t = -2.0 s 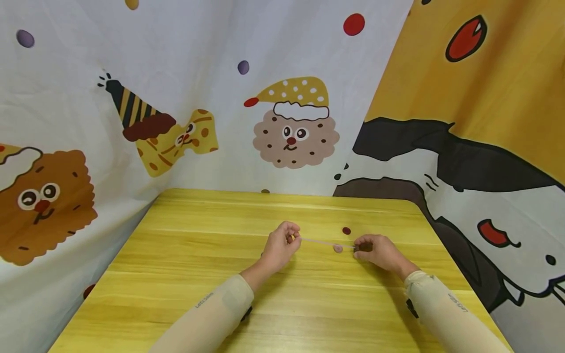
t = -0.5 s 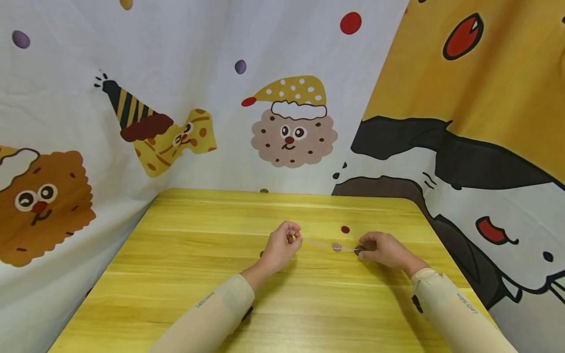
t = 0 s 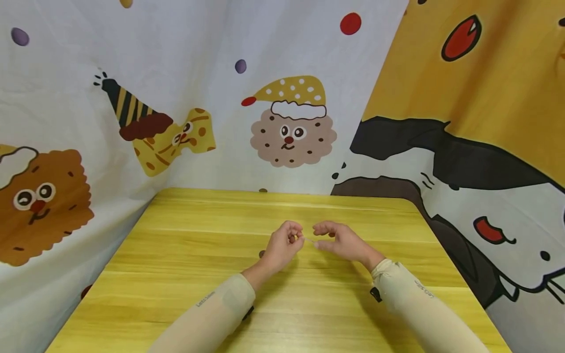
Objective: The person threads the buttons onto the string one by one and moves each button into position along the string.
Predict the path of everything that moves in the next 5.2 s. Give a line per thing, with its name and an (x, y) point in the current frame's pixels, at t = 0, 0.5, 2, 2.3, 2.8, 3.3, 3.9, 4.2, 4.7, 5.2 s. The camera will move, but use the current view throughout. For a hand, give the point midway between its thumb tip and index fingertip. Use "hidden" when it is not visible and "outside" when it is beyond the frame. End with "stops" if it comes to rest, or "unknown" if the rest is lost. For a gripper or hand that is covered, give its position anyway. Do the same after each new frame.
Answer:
thin pink string: (312, 242) (304, 238) (305, 239) (305, 238) (305, 238) (307, 238) (319, 235) (349, 247) stops
pale pink button: (336, 247) (336, 247) (336, 247) (336, 247) (336, 247) (336, 247) (336, 247) (336, 247) (321, 243) (307, 239)
left hand: (305, 235) (305, 235) (305, 235) (305, 235) (305, 235) (305, 236) (306, 238) (319, 245) (339, 255) (319, 247)
right hand: (316, 237) (305, 242) (307, 242) (308, 242) (307, 242) (309, 241) (322, 236) (344, 228) stops

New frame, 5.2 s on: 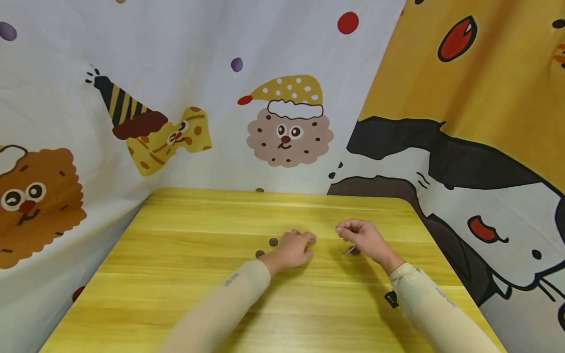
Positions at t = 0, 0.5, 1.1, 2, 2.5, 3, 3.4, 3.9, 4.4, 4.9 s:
thin pink string: (347, 249) (337, 251) (333, 250) (313, 232) (299, 227) (300, 228) (301, 228) (301, 228) (301, 229) hidden
pale pink button: (302, 239) (289, 236) (289, 236) (286, 228) (285, 223) (293, 227) (294, 225) (296, 226) stops
left hand: (316, 246) (291, 234) (293, 236) (288, 227) (286, 222) (295, 227) (294, 223) (296, 223) (297, 225) (299, 227)
right hand: (339, 231) (325, 234) (321, 236) (316, 235) (302, 229) (303, 230) stops

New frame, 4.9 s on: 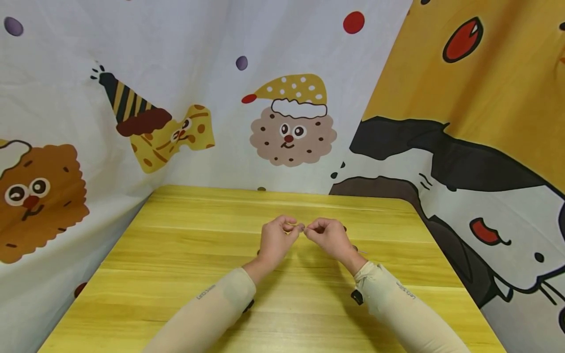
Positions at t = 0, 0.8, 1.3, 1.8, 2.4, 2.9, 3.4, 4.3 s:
pale pink button: (301, 227) (302, 229) (301, 230) (299, 235) (300, 235) (302, 234) (303, 236) (320, 238)
right hand: (307, 233) (306, 235) (304, 233) (302, 235) (302, 235) (301, 235) (301, 238) (319, 241)

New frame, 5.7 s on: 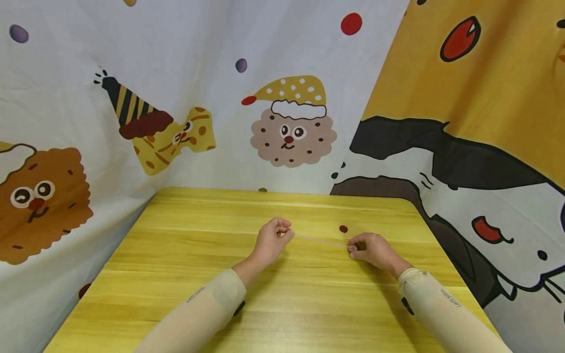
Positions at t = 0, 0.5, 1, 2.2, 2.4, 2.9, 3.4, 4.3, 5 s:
thin pink string: (320, 240) (322, 240) (323, 243) (301, 238) (304, 237) (311, 237) (339, 251) stops
left hand: (294, 230) (295, 231) (297, 232) (300, 231) (301, 232) (297, 231) (280, 229) (320, 234) (341, 237)
right hand: (351, 252) (354, 251) (361, 236) (303, 240) (306, 240) (314, 239) (338, 234) (350, 231) (352, 231)

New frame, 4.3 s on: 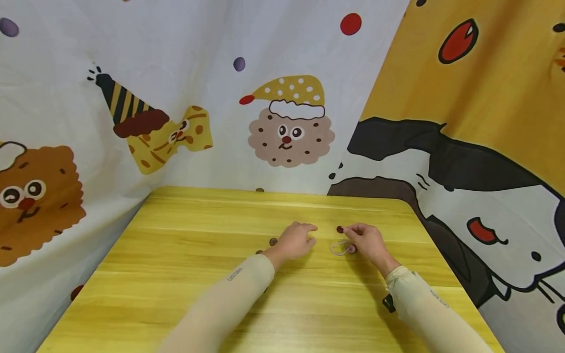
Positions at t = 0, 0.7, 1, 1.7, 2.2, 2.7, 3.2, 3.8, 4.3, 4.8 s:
thin pink string: (336, 248) (340, 250) (342, 249) (338, 250) (335, 250) (329, 248) (330, 248) (328, 248) (326, 248) (303, 216)
dark red button: (340, 229) (340, 229) (341, 230) (310, 221) (257, 231) (255, 232) (254, 233) (256, 233) (260, 228) (275, 203)
left hand: (318, 235) (338, 238) (345, 238) (313, 227) (258, 233) (256, 234) (257, 233) (259, 236) (261, 228) (274, 205)
right hand: (347, 231) (349, 232) (348, 234) (346, 235) (329, 237) (323, 237) (324, 237) (323, 237) (317, 235) (304, 219)

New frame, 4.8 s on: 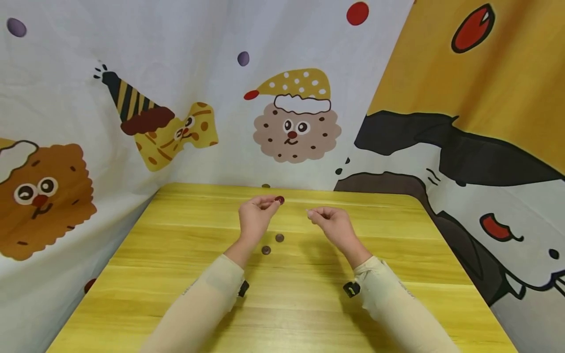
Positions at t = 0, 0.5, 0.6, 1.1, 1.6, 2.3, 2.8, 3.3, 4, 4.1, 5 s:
thin pink string: (309, 213) (300, 216) (301, 216) (300, 218) hidden hidden hidden (297, 222) stops
dark red button: (280, 200) (293, 211) (294, 211) (297, 214) (299, 215) (300, 216) (300, 221) stops
left hand: (280, 201) (293, 212) (294, 212) (297, 216) stops
right hand: (309, 215) (303, 218) (303, 219) (303, 221) (303, 222) (304, 220) (304, 222) (301, 224) stops

